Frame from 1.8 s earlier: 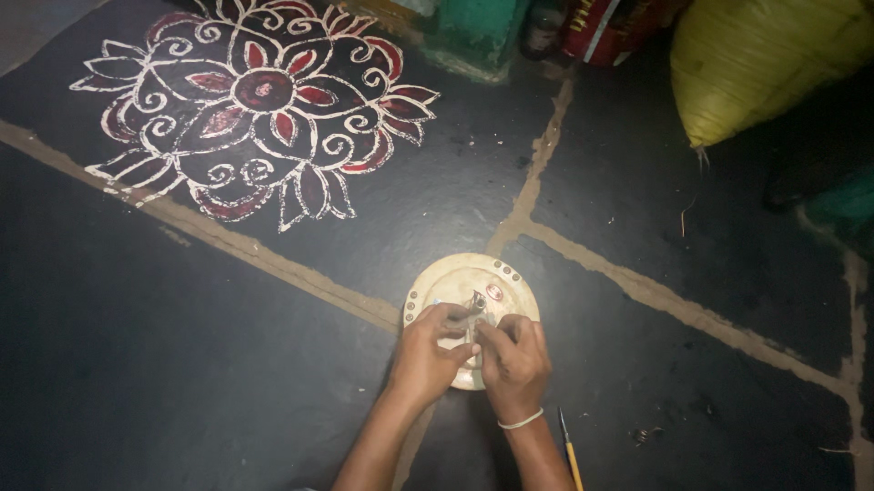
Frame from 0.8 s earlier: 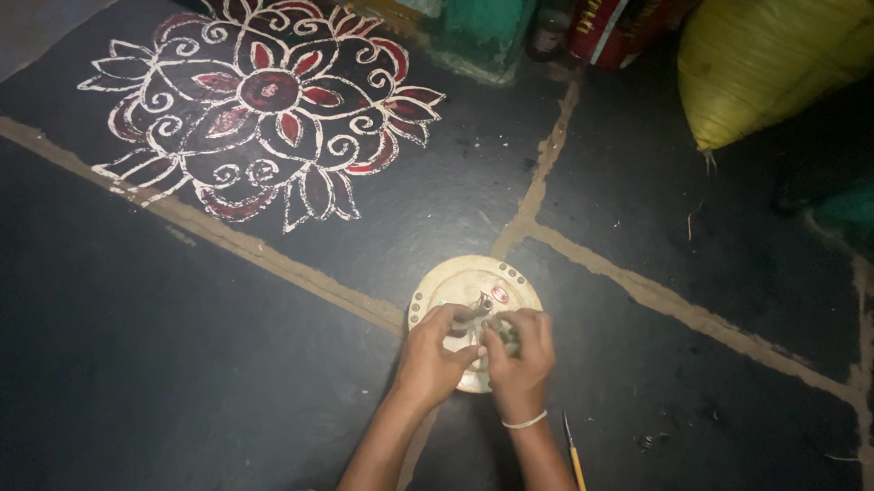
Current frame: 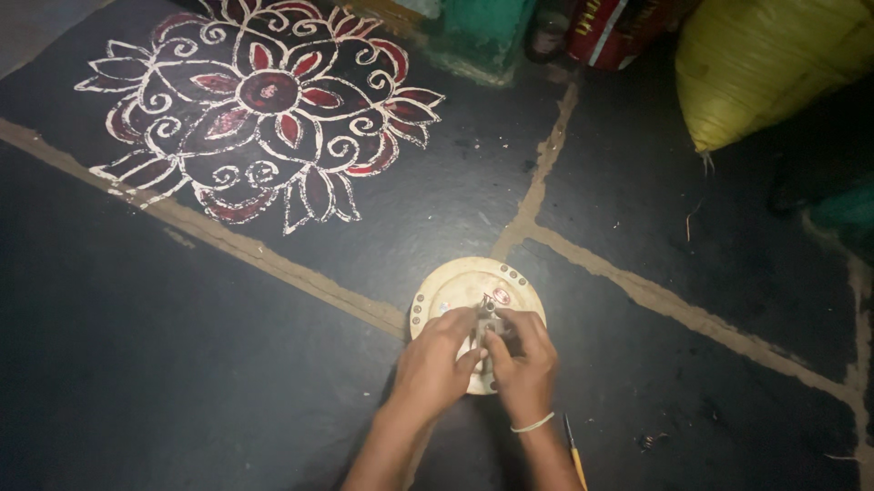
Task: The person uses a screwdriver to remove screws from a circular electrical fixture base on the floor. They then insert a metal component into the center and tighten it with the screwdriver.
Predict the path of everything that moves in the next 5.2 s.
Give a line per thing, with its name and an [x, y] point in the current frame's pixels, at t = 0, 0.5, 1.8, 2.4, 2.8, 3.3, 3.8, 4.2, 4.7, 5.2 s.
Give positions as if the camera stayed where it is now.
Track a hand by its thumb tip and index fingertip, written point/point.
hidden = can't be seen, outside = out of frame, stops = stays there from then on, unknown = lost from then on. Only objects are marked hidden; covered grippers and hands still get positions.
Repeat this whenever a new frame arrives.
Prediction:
yellow-handled screwdriver: hidden hidden hidden hidden hidden outside [549, 375] [526, 377] stops
right hand: [491, 334]/[499, 313] [489, 335]/[504, 322] [495, 328]/[504, 314] [496, 330]/[504, 314] [499, 335]/[509, 309] outside/[519, 479] [567, 408]/[555, 404] [543, 409]/[532, 407] stops

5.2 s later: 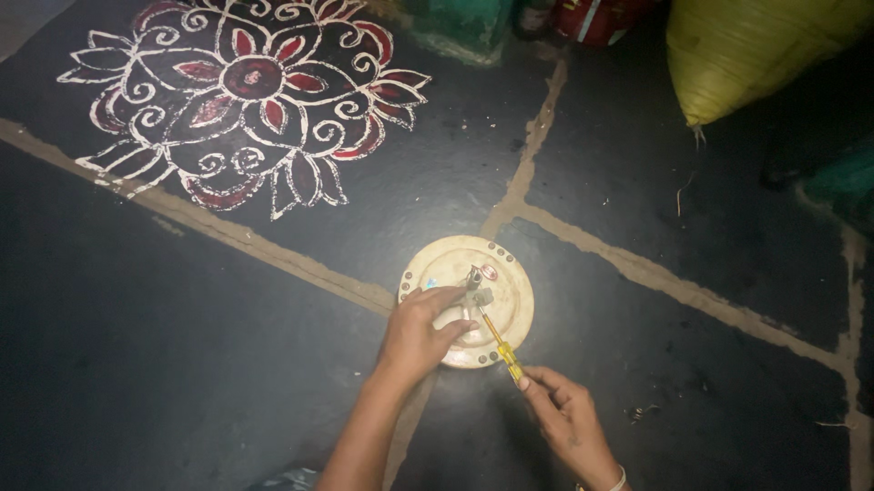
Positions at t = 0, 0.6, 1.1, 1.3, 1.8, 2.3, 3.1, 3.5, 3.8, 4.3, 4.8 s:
right hand: [523, 384]/[513, 381] [518, 385]/[514, 378] [514, 376]/[504, 378] [514, 378]/[502, 379] [516, 370]/[496, 384] [508, 372]/[517, 365] [533, 366]/[527, 380] [526, 378]/[520, 374] [522, 380]/[515, 375] [515, 380]/[510, 372] [510, 385]/[506, 377]

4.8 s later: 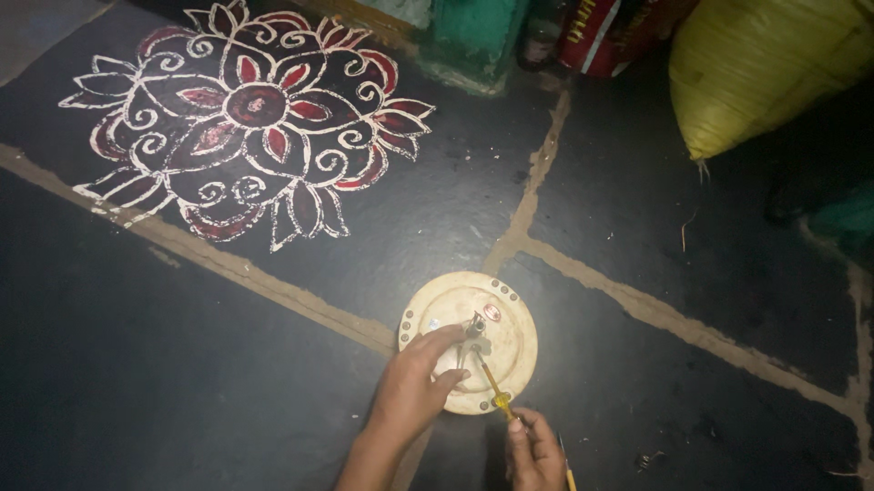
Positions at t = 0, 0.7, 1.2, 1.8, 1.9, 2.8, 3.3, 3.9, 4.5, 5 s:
left hand: [462, 372]/[462, 330] [469, 373]/[463, 332] [471, 372]/[462, 330] [470, 371]/[461, 329] [470, 370]/[462, 330] [471, 364]/[461, 324] stops
right hand: [513, 424]/[509, 415] [511, 426]/[506, 417] [508, 422]/[503, 413] [506, 420]/[503, 410] [505, 417]/[505, 407] [516, 405]/[495, 407] [502, 405]/[520, 399] [509, 410]/[523, 407] [508, 402]/[518, 401] [507, 401]/[517, 399]

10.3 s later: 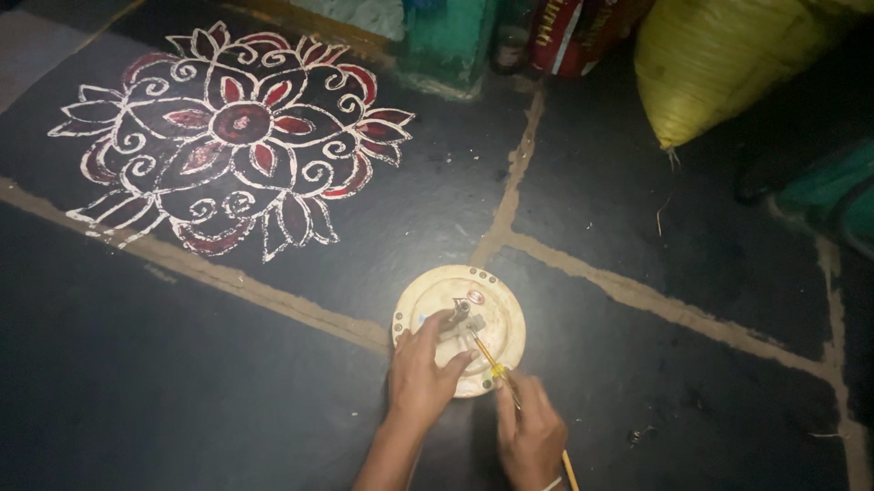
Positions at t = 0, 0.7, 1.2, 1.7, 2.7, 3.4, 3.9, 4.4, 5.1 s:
yellow-handled screwdriver: [497, 370] [496, 366] [499, 363] [502, 370] [493, 379] [503, 378] [551, 363] [515, 366] [509, 366]
small grey metal component: [468, 326] [470, 319] [469, 322] [471, 330] [471, 331] [478, 338] [472, 341] [472, 351] [481, 365]
left hand: [472, 355]/[450, 316] [473, 348]/[455, 314] [476, 351]/[452, 308] [468, 339]/[458, 319] [464, 335]/[458, 316] [466, 336]/[459, 308] [473, 351]/[457, 335] [460, 355]/[455, 345] [464, 355]/[460, 345]
right hand: [504, 387]/[509, 375] [503, 378]/[501, 373] [506, 369]/[507, 365] [503, 377]/[509, 375] [500, 380]/[488, 398] [506, 382]/[499, 387] [551, 364]/[555, 361] [498, 371]/[500, 366] [492, 377]/[498, 353]

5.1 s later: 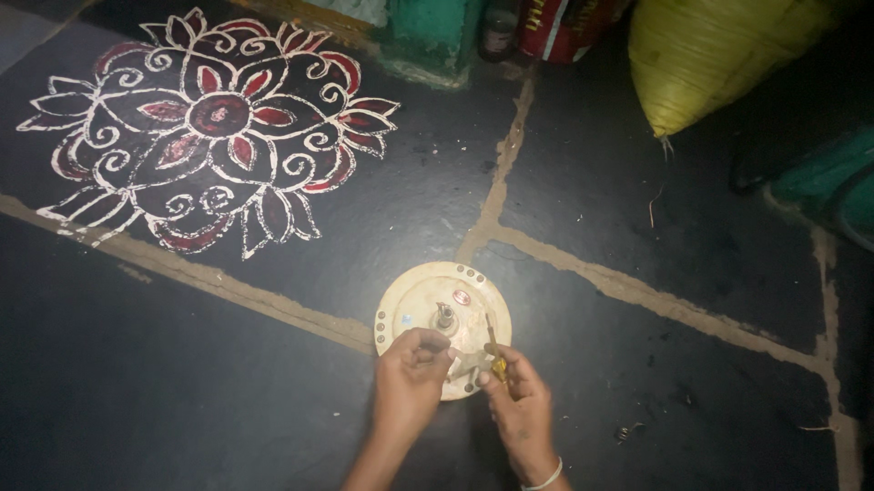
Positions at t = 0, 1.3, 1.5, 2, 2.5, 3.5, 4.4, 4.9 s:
yellow-handled screwdriver: [498, 363] [494, 336] [492, 333] [489, 330] [487, 328] [491, 325] [508, 367] [500, 362]
small grey metal component: [468, 363] [459, 347] [458, 342] [458, 337] [456, 337] [460, 334] stops
left hand: [450, 353]/[446, 343] [455, 368]/[445, 336] [453, 366]/[443, 333] [456, 361]/[443, 328] stops
right hand: [480, 375]/[487, 349] [475, 336]/[475, 326] [472, 335]/[472, 326] [470, 330]/[470, 321] [469, 329]/[469, 320] [473, 322]/[472, 317] [511, 377]/[511, 357] [506, 373]/[506, 355]

